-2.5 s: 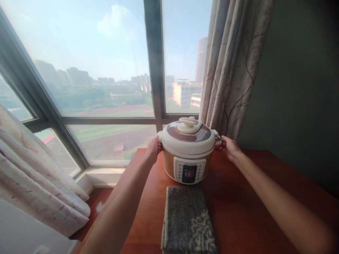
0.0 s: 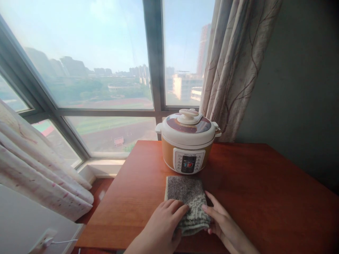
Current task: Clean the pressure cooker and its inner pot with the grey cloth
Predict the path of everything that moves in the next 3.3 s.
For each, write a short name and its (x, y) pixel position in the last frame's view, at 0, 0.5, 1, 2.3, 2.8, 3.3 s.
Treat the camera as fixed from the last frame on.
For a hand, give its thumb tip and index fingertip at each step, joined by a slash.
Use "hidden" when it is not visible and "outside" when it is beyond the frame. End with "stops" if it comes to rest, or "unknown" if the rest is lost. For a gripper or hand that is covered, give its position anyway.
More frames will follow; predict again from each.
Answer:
grey patterned cloth: (186, 205) (187, 205) (187, 206) (185, 209) (189, 209) (201, 205)
left hand: (177, 235)/(192, 212) (184, 216)/(190, 204) (183, 234)/(193, 221) (195, 248)/(194, 219) (173, 197)/(169, 176) (184, 195)/(189, 191)
right hand: (202, 203)/(202, 192) (201, 206)/(202, 195) (200, 195)/(197, 190) (193, 192)/(186, 200) (206, 199)/(190, 200) (226, 209)/(201, 192)

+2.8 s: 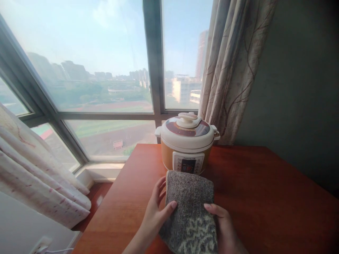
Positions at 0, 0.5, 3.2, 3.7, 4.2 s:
grey patterned cloth: (189, 214) (201, 210) (178, 134) (202, 134) (209, 123)
left hand: (173, 201)/(169, 180) (184, 200)/(189, 196) unknown
right hand: (206, 204)/(190, 205) (226, 214)/(201, 196) (169, 144)/(164, 132) (201, 148)/(196, 132) (209, 125)/(206, 126)

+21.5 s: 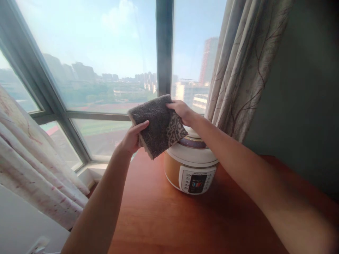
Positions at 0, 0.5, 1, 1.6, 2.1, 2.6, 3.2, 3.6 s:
grey patterned cloth: (157, 126) (144, 114) (175, 131) (177, 130) (175, 122) (170, 126) (171, 127) (174, 131)
left hand: (150, 123)/(154, 120) (152, 115)/(152, 113) (181, 140)/(184, 133) (179, 134)/(182, 127) (175, 126)/(177, 124) (171, 129)/(172, 127) (172, 130)/(173, 130) (174, 140)/(178, 129)
right hand: (164, 105)/(162, 107) (195, 119)/(193, 123) (192, 119)/(192, 123) (188, 120)/(190, 124) (194, 119)/(190, 124) (220, 133)/(216, 137) (224, 137)/(218, 138) (215, 130)/(211, 127)

